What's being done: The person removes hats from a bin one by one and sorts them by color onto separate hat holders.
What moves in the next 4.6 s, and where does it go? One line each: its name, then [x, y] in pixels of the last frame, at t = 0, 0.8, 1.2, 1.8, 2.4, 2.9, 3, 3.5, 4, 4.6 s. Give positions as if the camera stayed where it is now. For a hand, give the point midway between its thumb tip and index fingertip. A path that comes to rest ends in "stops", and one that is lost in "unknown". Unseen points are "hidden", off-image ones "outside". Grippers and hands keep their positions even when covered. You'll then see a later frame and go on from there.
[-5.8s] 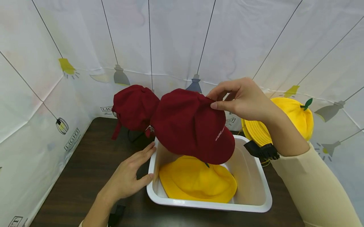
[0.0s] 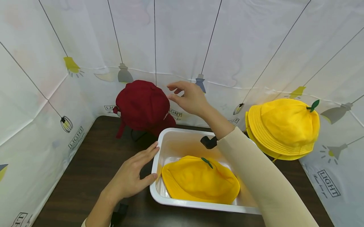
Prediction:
right hand: [173, 93] [189, 102] [196, 113] [203, 127] [209, 139] [209, 149] [208, 151] [208, 161] [206, 164] [203, 165]

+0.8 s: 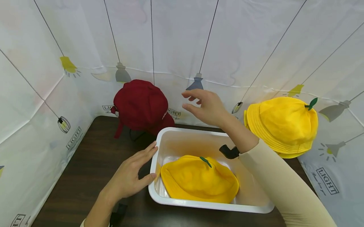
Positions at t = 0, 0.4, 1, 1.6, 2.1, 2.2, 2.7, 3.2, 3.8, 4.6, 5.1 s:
yellow bucket hat with green sprout: [200, 180] [200, 180] [200, 180] [200, 180] [200, 180] [200, 180] [200, 180] [200, 180] [200, 179] [205, 177] [209, 175]
right hand: [188, 101] [195, 112] [202, 126] [207, 138] [207, 149] [207, 150] [207, 161] [205, 163] [202, 164] [207, 157] [211, 151]

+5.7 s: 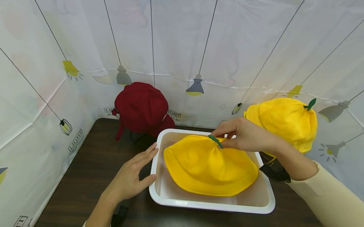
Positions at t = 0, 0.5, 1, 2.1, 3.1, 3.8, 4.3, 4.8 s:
yellow bucket hat with green sprout: [211, 165] [216, 160] [226, 154] [262, 127] [309, 94] [316, 102] [320, 107] [304, 114]
right hand: [218, 142] [226, 136] [238, 127] [282, 94] [342, 53] unknown

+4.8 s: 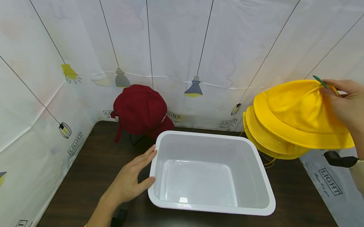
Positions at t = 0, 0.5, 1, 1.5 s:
yellow bucket hat with green sprout: [302, 115] [289, 120] [285, 122] hidden
right hand: [326, 83] [313, 94] [312, 100] unknown

